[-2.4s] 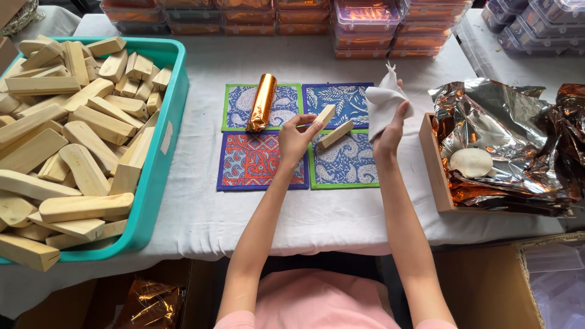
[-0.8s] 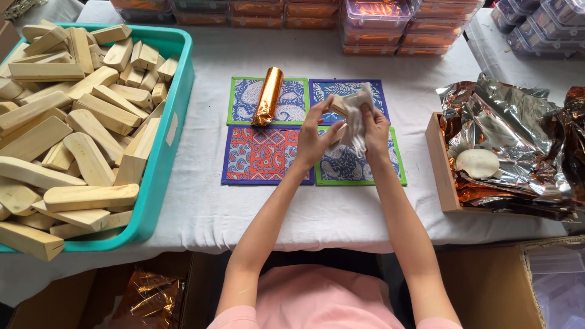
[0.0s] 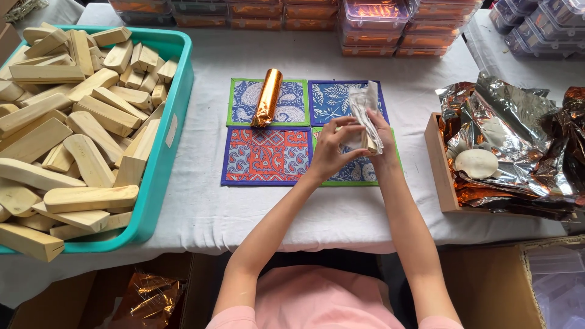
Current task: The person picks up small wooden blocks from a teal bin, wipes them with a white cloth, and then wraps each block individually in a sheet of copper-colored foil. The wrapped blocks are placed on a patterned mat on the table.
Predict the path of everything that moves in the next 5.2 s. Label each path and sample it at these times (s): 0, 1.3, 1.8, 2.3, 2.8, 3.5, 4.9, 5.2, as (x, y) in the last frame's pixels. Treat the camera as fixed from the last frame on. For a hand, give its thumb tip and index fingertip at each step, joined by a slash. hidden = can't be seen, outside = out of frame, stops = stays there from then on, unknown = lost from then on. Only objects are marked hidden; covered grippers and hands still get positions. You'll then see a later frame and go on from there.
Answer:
white cloth: (366, 114) (337, 123) (373, 104) (339, 121) (376, 108) (342, 122) (348, 123) (361, 110)
small wooden block: (367, 133) (325, 107) (363, 135) (329, 103) (358, 135) (315, 112) (342, 123) (342, 123)
small wooden block: (341, 132) (341, 132) (341, 132) (341, 132) (341, 132) hidden (304, 106) (342, 116)
left hand: (370, 155)/(367, 133) (342, 132)/(307, 88) (353, 138)/(350, 126) (343, 133)/(311, 93) (351, 140)/(357, 125) (338, 132)/(312, 90) (307, 114)/(295, 105) (345, 127)/(336, 119)
right hand: (371, 108)/(362, 104) (339, 120)/(334, 113) (379, 101)/(372, 99) (346, 114)/(339, 105) (383, 102)/(379, 102) (345, 115)/(338, 113) (353, 114)/(352, 105) (381, 104)/(366, 96)

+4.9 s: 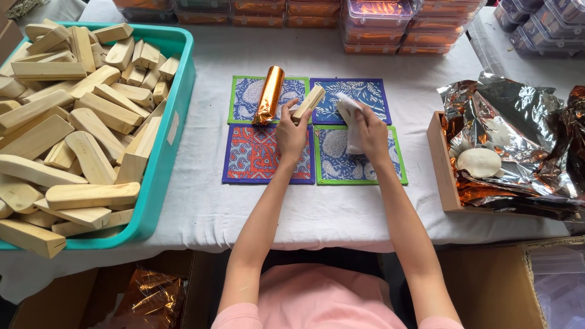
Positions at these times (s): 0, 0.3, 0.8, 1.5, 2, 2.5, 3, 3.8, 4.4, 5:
white cloth: (351, 121) (365, 107) (372, 113) (362, 119) (354, 126) (388, 123) (366, 111) (359, 117) (349, 126) (339, 109)
small wooden block: (308, 102) (346, 113) (338, 96) (356, 112) (339, 117) (332, 106) (350, 125) (340, 112) (342, 119) (327, 114)
left hand: (311, 111)/(298, 102) (348, 125)/(340, 116) (340, 117)/(333, 108) (361, 138)/(351, 107) (341, 133)/(340, 102) (333, 117)/(318, 110) (358, 135)/(347, 123) (343, 125)/(332, 93) (352, 135)/(342, 100) (333, 122)/(326, 99)
right hand: (357, 111)/(355, 102) (385, 102)/(370, 93) (400, 104)/(382, 88) (368, 104)/(354, 101) (352, 116)/(342, 116) (407, 107)/(386, 94) (382, 103)/(360, 95) (361, 108)/(353, 110) (355, 110)/(342, 105) (341, 121)/(344, 106)

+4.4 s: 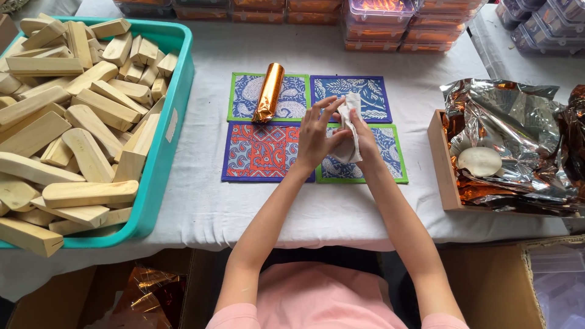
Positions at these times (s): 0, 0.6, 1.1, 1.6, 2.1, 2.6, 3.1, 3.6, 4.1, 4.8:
white cloth: (349, 126) (339, 109) (345, 115) (384, 104) (349, 123) (389, 96) (387, 108) (403, 114) (403, 125) (403, 125)
small wooden block: (353, 121) (353, 121) (353, 121) (374, 124) (340, 105) (320, 113) (318, 108) (313, 106) (317, 105) (333, 120)
small wooden block: (343, 119) (327, 113) (332, 113) (331, 119) (331, 119) (331, 119) (331, 119) (331, 119) (333, 117) (339, 116)
left hand: (352, 135)/(343, 100) (333, 122)/(326, 99) (335, 122)/(331, 101) (352, 128)/(353, 121) (355, 136)/(325, 95) (348, 126)/(318, 95) (313, 108)/(308, 103) (312, 108)/(308, 98) (319, 111)/(314, 100) (351, 144)/(328, 98)
right hand: (355, 110)/(343, 105) (341, 121)/(344, 106) (356, 123)/(351, 107) (389, 98)/(382, 99) (354, 110)/(340, 111) (387, 102)/(396, 91) (384, 119)/(387, 111) (386, 118)/(395, 105) (337, 132)/(334, 122) (346, 122)/(340, 110)

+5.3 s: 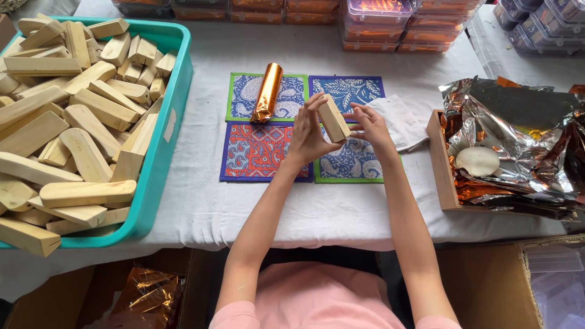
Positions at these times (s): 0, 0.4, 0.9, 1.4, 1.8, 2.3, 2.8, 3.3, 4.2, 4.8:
white cloth: (402, 122) (416, 120) stops
small wooden block: (330, 120) (329, 119) (335, 114) (339, 132) stops
left hand: (345, 142)/(325, 98) (346, 142)/(325, 99) (350, 147)/(325, 93) (331, 137)/(330, 119) (328, 140)/(329, 120) (331, 139)/(331, 117) (337, 133)/(326, 113) (337, 135)/(327, 118) (337, 135)/(327, 117) (332, 119)/(309, 83)
right hand: (355, 109)/(350, 104) (378, 106)/(394, 94) (335, 125)/(338, 97) (342, 141)/(339, 118) (346, 143)/(343, 120) (351, 125)/(358, 99) (450, 128)/(477, 96) (490, 143)/(511, 114) unknown

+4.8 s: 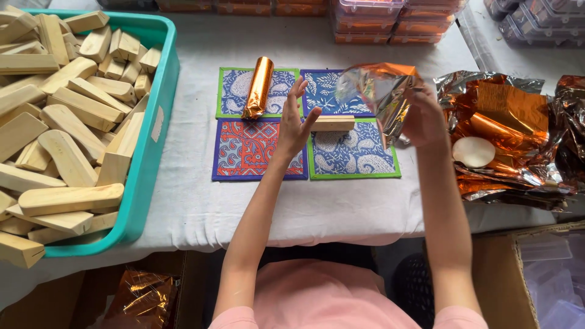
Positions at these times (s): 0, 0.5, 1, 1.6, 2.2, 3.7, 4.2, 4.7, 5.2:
small wooden block: (333, 126) (333, 126) (333, 126) (348, 116) (344, 108) (340, 122) (337, 118) (336, 129) (334, 128)
small wooden block: (333, 120) (333, 120) (333, 120) (351, 110) (352, 104) (348, 117) (340, 111) (337, 122) (335, 121)
copper foil sheet: (379, 96) (359, 91) (303, 76) (291, 100) (295, 97) (308, 100) (324, 94) (322, 108) (326, 108)
left hand: (324, 112)/(301, 77) (323, 112)/(317, 106) (304, 106)/(293, 101) (293, 125)/(279, 92) (303, 121)/(305, 107) (334, 135)/(325, 122) (322, 139)/(315, 118) (323, 137)/(324, 113) (328, 140)/(323, 112)
right hand: (413, 90)/(401, 76) (406, 94)/(378, 88) (368, 98)/(377, 88) (346, 128)/(351, 109) (350, 119)/(343, 105) (353, 131)/(337, 118) (339, 131)/(340, 118) (339, 136)/(344, 117) (342, 136)/(344, 113)

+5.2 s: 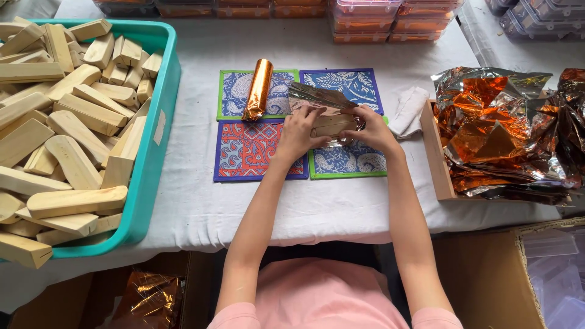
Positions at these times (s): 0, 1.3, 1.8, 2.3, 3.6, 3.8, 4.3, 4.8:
left hand: (328, 139)/(321, 111) (327, 141)/(310, 126) (326, 140)/(323, 115) (327, 139)/(319, 117) (330, 128)/(325, 123) (332, 130)/(325, 120) (329, 134)/(324, 124) (327, 124)/(320, 120)
right hand: (341, 135)/(343, 111) (354, 103)/(352, 114) (338, 138)/(342, 116) (340, 143)/(343, 116) (338, 141)/(340, 117) (340, 142)/(340, 119) (340, 134)/(342, 119) (339, 127)/(335, 120)

